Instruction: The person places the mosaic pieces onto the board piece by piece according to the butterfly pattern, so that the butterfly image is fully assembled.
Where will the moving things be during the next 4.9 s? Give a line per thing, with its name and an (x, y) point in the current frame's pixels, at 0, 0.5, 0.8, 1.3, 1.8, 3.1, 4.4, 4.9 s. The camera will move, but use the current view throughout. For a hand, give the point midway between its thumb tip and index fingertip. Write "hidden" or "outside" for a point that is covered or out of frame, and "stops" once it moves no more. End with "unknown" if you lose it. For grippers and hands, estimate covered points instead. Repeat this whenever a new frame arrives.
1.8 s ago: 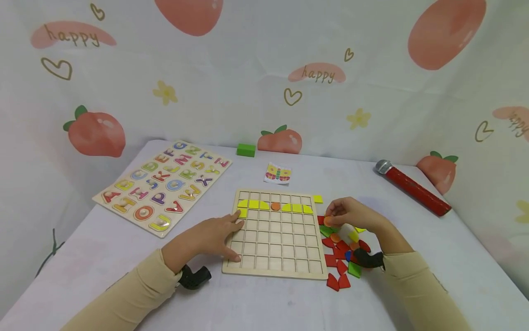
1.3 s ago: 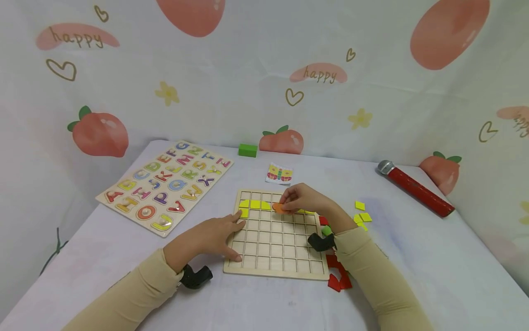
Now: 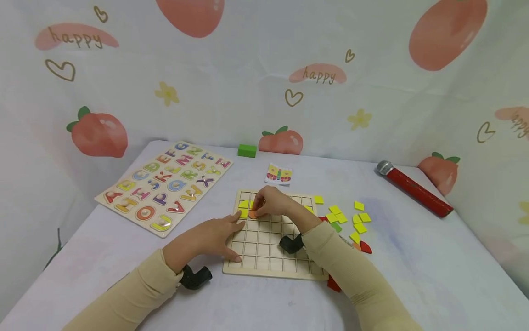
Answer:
yellow square mosaic piece: (318, 200) (318, 200) (318, 200) (318, 199) (319, 198) (265, 215) stops
right hand: (252, 214) (282, 197) (301, 192) (317, 197) (317, 197) (263, 215) (334, 230) (337, 230)

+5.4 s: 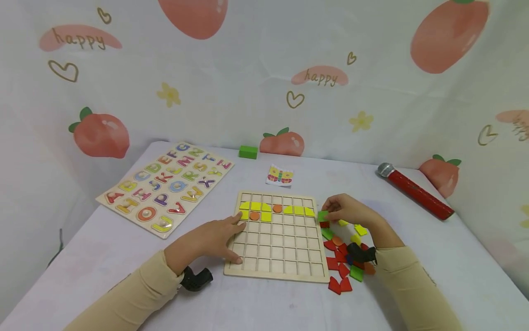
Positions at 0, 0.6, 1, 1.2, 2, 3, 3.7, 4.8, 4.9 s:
green square mosaic piece: (322, 216) (278, 213) (277, 218) stops
yellow square mosaic piece: (332, 219) (332, 219) (332, 219) (332, 219) (332, 219) (334, 219) (295, 213) (289, 219) (289, 219)
right hand: (320, 217) (279, 213) (277, 217) (278, 216) (324, 210) (329, 217) (292, 212) (307, 211) (314, 215)

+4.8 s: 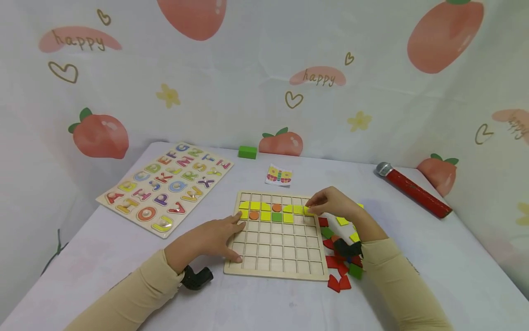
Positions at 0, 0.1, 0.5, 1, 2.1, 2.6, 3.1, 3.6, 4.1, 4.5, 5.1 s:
orange round mosaic piece: (336, 239) (336, 239) (337, 238) (334, 230) (299, 218) stops
yellow square mosaic piece: (342, 221) (342, 221) (342, 221) (342, 221) (342, 221) (342, 221) (342, 221) (343, 220) (323, 214) (311, 219) (310, 220)
right hand: (306, 211) (313, 214) (332, 237) (330, 231) (297, 218) (313, 212) (341, 215) (342, 222) (322, 212) (310, 218) (315, 214)

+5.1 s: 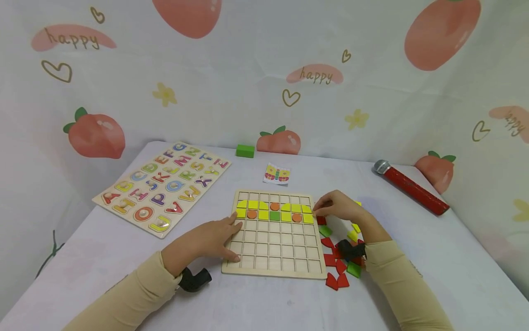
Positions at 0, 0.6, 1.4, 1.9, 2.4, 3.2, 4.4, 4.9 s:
yellow angled mosaic piece: hidden (355, 219) (348, 210) (295, 208) (242, 218) (241, 223) stops
right hand: (312, 212) (348, 209) (343, 212) (290, 207) (241, 217) (252, 223) (354, 224) (358, 230)

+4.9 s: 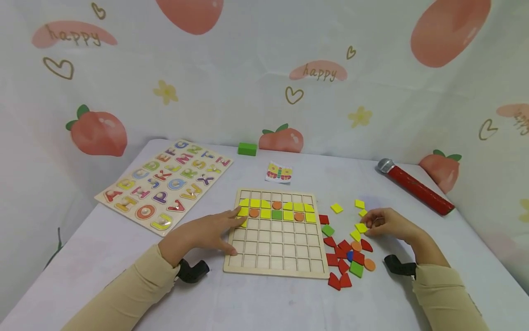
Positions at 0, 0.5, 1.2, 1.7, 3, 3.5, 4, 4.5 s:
yellow square mosaic piece: (361, 227) (353, 217) (274, 216) (253, 222) stops
right hand: (361, 230) (351, 217) (272, 214) (253, 220) (307, 206) (362, 204) (366, 216) (362, 210)

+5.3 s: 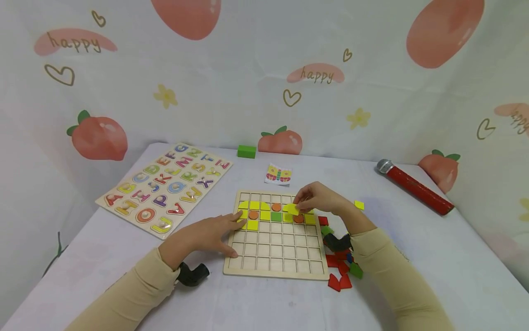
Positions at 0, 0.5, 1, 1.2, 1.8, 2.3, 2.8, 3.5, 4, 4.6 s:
yellow square mosaic piece: (292, 209) (265, 225) stops
green square mosaic piece: (327, 231) (327, 231) (327, 231) (327, 231) (327, 231) (326, 231) (324, 226) (277, 226) stops
right hand: (293, 207) (263, 223) (270, 223) (284, 222) (320, 229) (323, 232) (321, 223) (275, 224) (277, 225) (324, 203)

